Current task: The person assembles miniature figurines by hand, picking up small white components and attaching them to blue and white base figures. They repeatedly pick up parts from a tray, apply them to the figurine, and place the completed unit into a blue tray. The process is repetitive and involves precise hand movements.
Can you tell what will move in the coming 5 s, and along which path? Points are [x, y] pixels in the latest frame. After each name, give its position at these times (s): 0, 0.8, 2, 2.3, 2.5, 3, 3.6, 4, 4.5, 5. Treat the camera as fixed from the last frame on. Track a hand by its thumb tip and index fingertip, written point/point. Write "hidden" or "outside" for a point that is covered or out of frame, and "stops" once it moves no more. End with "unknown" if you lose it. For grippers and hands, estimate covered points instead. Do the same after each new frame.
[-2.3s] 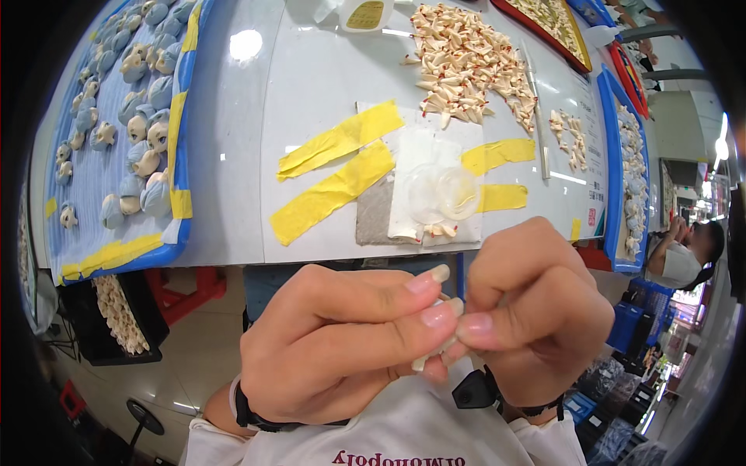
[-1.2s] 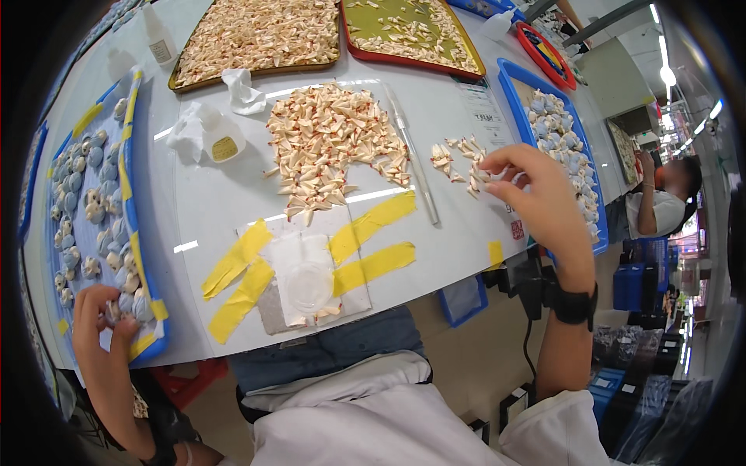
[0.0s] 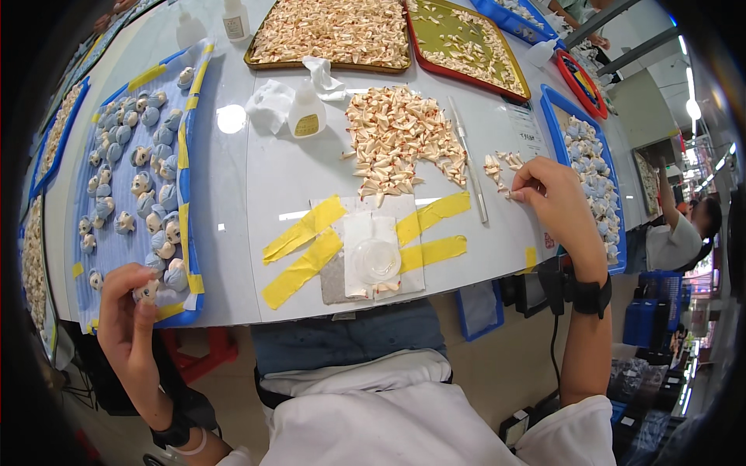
blue-haired figurine head: [145, 290] [339, 334] [293, 319] [283, 310] [275, 306] [300, 309] [350, 347] [351, 346] [308, 321] [313, 331]
small cream ear piece with red tip: [509, 195] [531, 252] [479, 245] [410, 261] [406, 267] [399, 278] [374, 360] [369, 352] [332, 336] [337, 343]
left hand: [143, 298]/[143, 280] [347, 372]/[333, 320] [296, 334]/[304, 298] [275, 328]/[294, 292] [274, 320]/[289, 282] [316, 342]/[310, 288] [367, 375]/[346, 330] [368, 359]/[347, 327] [340, 355]/[294, 309] [339, 361]/[301, 318]
right hand: [524, 194]/[526, 185] [546, 249]/[538, 246] [482, 247]/[491, 230] [424, 259]/[429, 242] [425, 263]/[423, 246] [423, 265]/[420, 250] [363, 372]/[395, 342] [367, 349]/[384, 340] [434, 186]/[436, 177] [438, 193]/[438, 182]

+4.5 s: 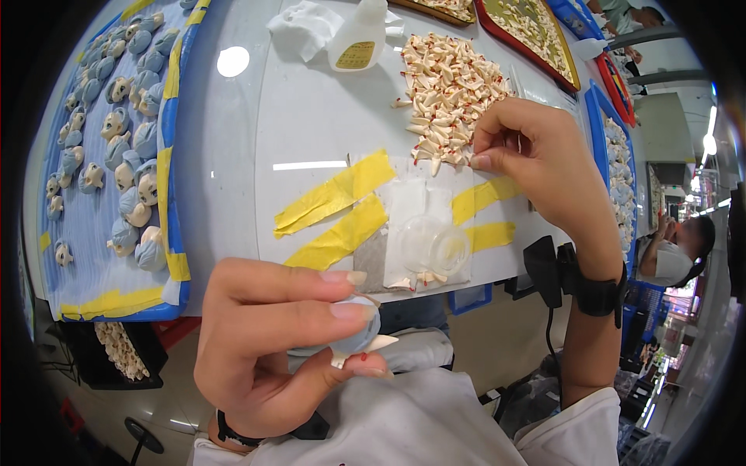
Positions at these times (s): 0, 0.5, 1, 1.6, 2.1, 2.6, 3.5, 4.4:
blue-haired figurine head: [353, 330] [358, 339] [347, 342] [352, 347] [388, 344] [387, 345] [403, 362] [616, 212]
small cream ear piece with red tip: [379, 344] [383, 352] [368, 360] [328, 356] [358, 335] hidden hidden hidden
small cream ear piece with red tip: hidden [481, 171] [577, 250] [478, 241] [464, 250] [447, 350] [425, 364] hidden
left hand: [380, 363]/[332, 311] [379, 370]/[338, 322] [369, 382]/[343, 323] [401, 395]/[353, 334] [419, 391]/[388, 317] [439, 401]/[371, 291] [430, 428]/[375, 335] [107, 259]/[86, 205]
right hand: [492, 159]/[496, 149] [495, 168]/[498, 156] [577, 262]/[582, 234] [493, 244]/[504, 236] [484, 257]/[493, 250] [446, 356]/[479, 330] [432, 365]/[449, 358] [618, 222]/[616, 202]

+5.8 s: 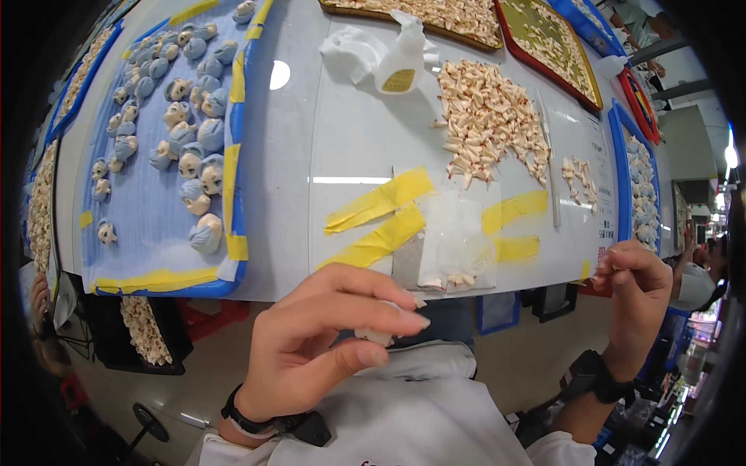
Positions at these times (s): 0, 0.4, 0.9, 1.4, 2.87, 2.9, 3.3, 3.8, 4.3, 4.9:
blue-haired figurine head: [379, 330] [392, 320] [396, 329] [406, 320] [386, 331] [387, 329] [406, 337] [381, 326] [393, 327] [402, 328]
small cream ear piece with red tip: [606, 267] [568, 252] [510, 262] [480, 262] [396, 347] [398, 345] [416, 343] [371, 337] hidden hidden
small cream ear piece with red tip: hidden hidden hidden hidden hidden hidden [533, 168] [579, 201] [509, 255] [484, 255]
left hand: [387, 365]/[404, 321] [401, 359]/[404, 300] [409, 368]/[394, 312] [418, 361]/[407, 295] [427, 375]/[366, 309] [428, 375]/[368, 306] [423, 363]/[409, 314] [413, 365]/[376, 300] [416, 382]/[402, 353] [419, 363]/[401, 309]
right hand: [612, 276]/[615, 256] [562, 264]/[582, 242] [524, 255]/[531, 236] [502, 256]/[504, 237] [558, 185]/[558, 170] [554, 184]/[554, 169] [552, 171]/[554, 162] [588, 211]/[586, 187] [521, 257]/[528, 251] [502, 257]/[516, 246]

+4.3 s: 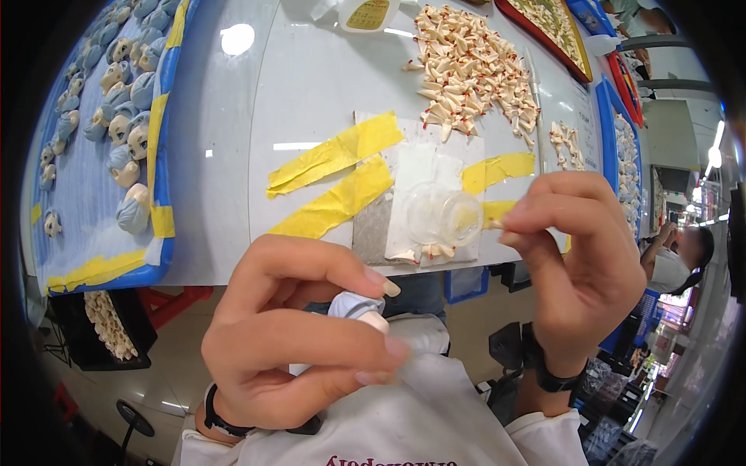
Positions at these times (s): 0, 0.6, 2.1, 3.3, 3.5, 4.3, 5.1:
translucent glue bottle with yellow label: [368, 14] [368, 14] [368, 14] [368, 14] outside [579, 218] [559, 210]
blue-haired figurine head: [358, 315] [369, 316] [407, 335] hidden hidden hidden hidden
blue-haired figurine head: hidden hidden hidden hidden hidden [75, 200] [113, 220]
small cream ear piece with red tip: [499, 224] [470, 222] [430, 335] hidden hidden hidden hidden
left hand: [390, 381]/[370, 350] [392, 358]/[367, 293] [427, 382]/[393, 297] [107, 183]/[91, 116] [121, 183]/[123, 107] [71, 218]/[69, 182] [107, 241]/[93, 190]
right hand: [512, 226]/[524, 219] [492, 226]/[511, 214] [446, 337]/[457, 330] [607, 83]/[597, 47] [405, 27]/outside [581, 257]/[572, 192] [576, 225]/[561, 187]

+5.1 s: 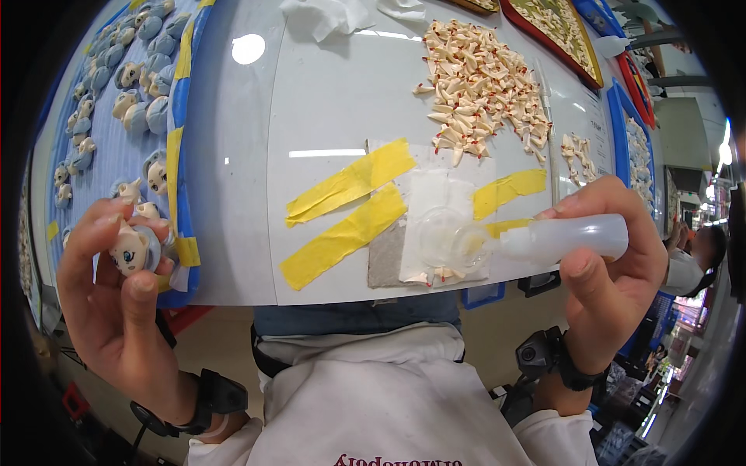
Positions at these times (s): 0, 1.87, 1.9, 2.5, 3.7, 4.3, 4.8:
translucent glue bottle with yellow label: [563, 239] [370, 67] stops
blue-haired figurine head: [136, 249] [131, 274] [135, 278] [252, 355] [387, 336] [426, 370] [368, 344]
small cream ear piece with red tip: hidden hidden hidden [585, 148] [491, 257] [442, 385] [383, 359]
left hand: [133, 271]/[114, 221] [144, 302]/[119, 235] [144, 308]/[119, 238] [297, 382]/[234, 325] [414, 399]/[373, 305] [433, 393]/[418, 348] [404, 380]/[370, 321]
right hand: [577, 257]/[568, 209] [584, 158]/[584, 151] [583, 156]/[584, 151] [595, 152]/[598, 150] [512, 259]/[527, 243] [447, 375]/[477, 381] [579, 264]/[599, 253]

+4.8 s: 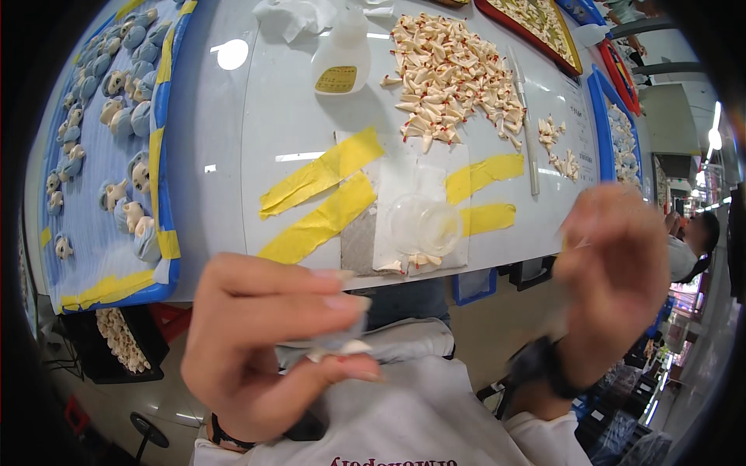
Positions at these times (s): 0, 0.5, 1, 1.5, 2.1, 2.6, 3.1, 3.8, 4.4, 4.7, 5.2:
blue-haired figurine head: [339, 332] [325, 323] [329, 345] [350, 329] [376, 345] [480, 320] [631, 193] hidden hidden hidden hidden
blue-haired figurine head: hidden hidden hidden hidden hidden hidden hidden [176, 318] [296, 342] [323, 342] [343, 313]
small cream ear piece with red tip: [354, 347] [336, 340] [316, 352] [324, 342] [345, 348] hidden hidden hidden hidden hidden hidden
small cream ear piece with red tip: hidden [522, 150] [507, 222] [452, 233] [398, 347] hidden hidden hidden hidden hidden hidden
small cream ear piece with red tip: hidden hidden hidden hidden hidden hidden hidden hidden [586, 190] [559, 292] [567, 254]
left hand: [380, 370]/[337, 307] [371, 371]/[315, 300] [374, 397]/[318, 302] [382, 393]/[336, 323] [393, 396]/[355, 307] [436, 364]/[429, 326] [136, 217]/[135, 163] [192, 376]/[160, 289] [330, 391]/[285, 331] [348, 384]/[318, 335] [351, 365]/[347, 278]
right hand: [557, 243]/[576, 229] [536, 151]/[533, 136] [518, 230]/[533, 212] [484, 242]/[486, 232] [412, 342]/[425, 341] [490, 354]/[523, 254] [631, 205]/[635, 184] [590, 163]/[595, 160] [596, 197]/[598, 188] [553, 307]/[562, 279] [575, 257]/[575, 227]

